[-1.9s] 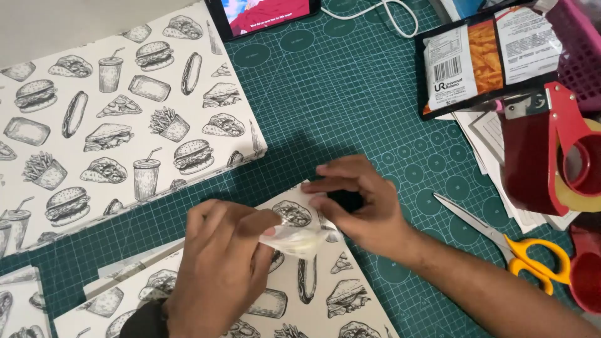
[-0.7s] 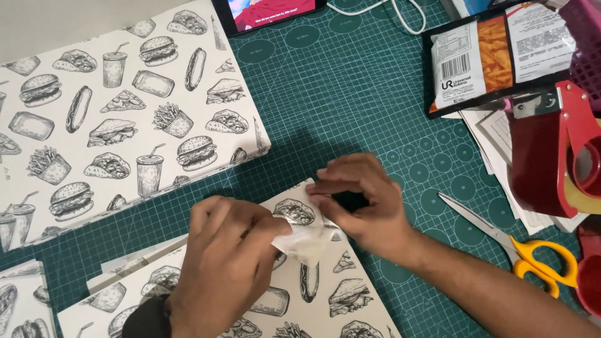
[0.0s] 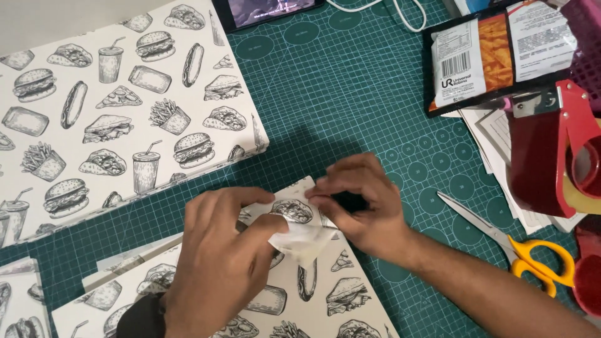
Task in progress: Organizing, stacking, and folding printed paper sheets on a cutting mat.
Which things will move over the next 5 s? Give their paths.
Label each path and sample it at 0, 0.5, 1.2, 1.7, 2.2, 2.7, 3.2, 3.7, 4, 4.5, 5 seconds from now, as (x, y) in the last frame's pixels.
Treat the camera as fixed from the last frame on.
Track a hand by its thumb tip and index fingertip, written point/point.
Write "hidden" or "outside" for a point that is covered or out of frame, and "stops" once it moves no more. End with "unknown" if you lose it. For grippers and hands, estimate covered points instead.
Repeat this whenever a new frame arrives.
right hand: (314, 203)/(325, 186) (312, 201)/(323, 180) (323, 219)/(335, 203) (320, 217)/(329, 201) (316, 211)/(328, 197) (314, 212)/(324, 196) (316, 211)/(323, 194) (313, 208)/(320, 187) (313, 201)/(322, 173) (313, 206)/(323, 169) (312, 203)/(318, 173)

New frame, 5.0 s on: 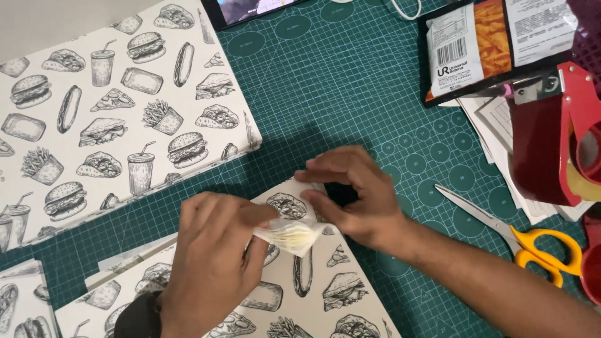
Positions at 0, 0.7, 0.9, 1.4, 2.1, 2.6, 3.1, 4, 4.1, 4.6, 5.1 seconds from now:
left hand: (263, 229)/(273, 215) (255, 229)/(275, 223) (255, 224)/(271, 227) (256, 226)/(270, 226) (258, 227)/(272, 222) (263, 229)/(271, 219) (260, 228)/(273, 221) (257, 224)/(273, 224) (257, 223)/(276, 225) (258, 224)/(272, 224) (258, 227)/(273, 214)
right hand: (305, 199)/(310, 169) (304, 198)/(310, 179) (318, 205)/(321, 187) (325, 198)/(324, 184) (306, 203)/(311, 178) (307, 205)/(313, 184) (306, 206)/(316, 186) (304, 198)/(314, 169) (305, 198)/(312, 178) (306, 199)/(310, 182) (305, 199)/(309, 175)

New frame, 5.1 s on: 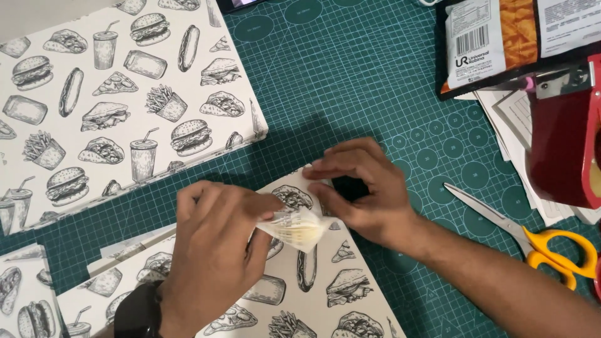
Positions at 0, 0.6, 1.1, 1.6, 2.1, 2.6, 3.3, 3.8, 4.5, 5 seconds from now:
left hand: (263, 220)/(278, 207) (262, 216)/(278, 220) (263, 217)/(279, 221) (261, 216)/(277, 215) (260, 219)/(274, 214) (263, 219)/(275, 212) (273, 221)/(270, 213) (262, 220)/(277, 213) stops
right hand: (312, 192)/(316, 168) (311, 188)/(320, 158) (308, 192)/(316, 162) (311, 187)/(318, 160) (309, 189)/(315, 168) (306, 195)/(316, 176) (323, 190)/(349, 204) (315, 200)/(326, 185) (308, 194)/(316, 175) (313, 187)/(320, 171)

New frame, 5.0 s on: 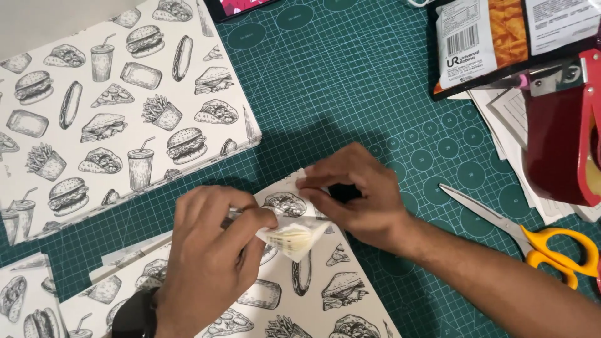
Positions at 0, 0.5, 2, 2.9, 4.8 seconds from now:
batch of food-print paper sheets: (272, 285) (272, 286) (271, 287) (226, 309) (241, 312)
right hand: (306, 192)/(312, 176) (304, 195)/(311, 170) (309, 192)/(314, 177) (280, 279)/(290, 251) (314, 252)/(300, 240)

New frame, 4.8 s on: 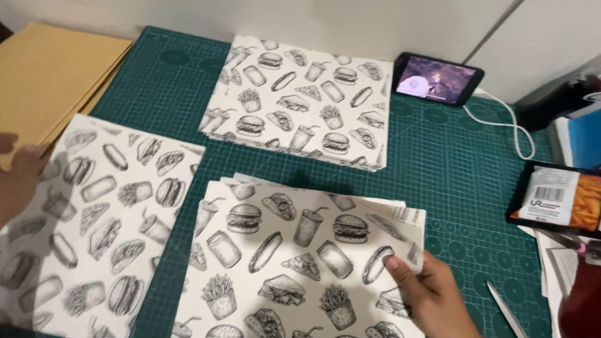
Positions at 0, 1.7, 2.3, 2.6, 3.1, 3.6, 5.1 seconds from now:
batch of food-print paper sheets: (300, 272) (308, 285) (415, 240) (410, 233) (318, 280) (308, 281) (393, 284)
right hand: (390, 258)/(375, 247) (382, 248)/(375, 252) (387, 259)/(375, 244) (427, 235)/(384, 258) (400, 260)/(383, 257) (413, 270)/(403, 278) (495, 330)/(504, 300)

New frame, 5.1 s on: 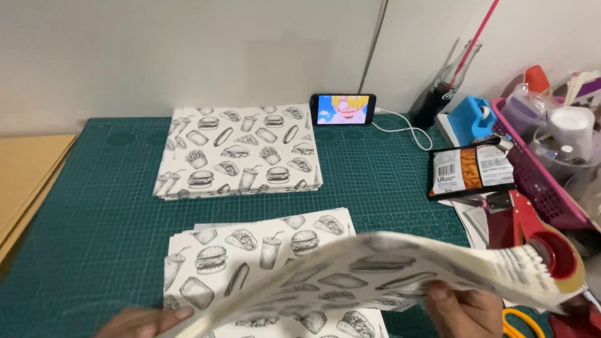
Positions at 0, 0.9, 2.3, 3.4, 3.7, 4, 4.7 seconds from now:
batch of food-print paper sheets: (347, 277) (339, 297) (319, 315) (226, 138) (232, 145) stops
left hand: outside/(168, 309) (196, 328)/(201, 317) outside (165, 123)/(168, 121) (178, 131)/(179, 132) (163, 130)/(144, 124) (180, 197)/(156, 152)
right hand: (432, 286)/(434, 262) (437, 291)/(419, 272) (404, 319)/(415, 295) (283, 121)/(286, 112) (279, 128)/(281, 123) (278, 130)/(278, 124) (281, 126)/(283, 122)

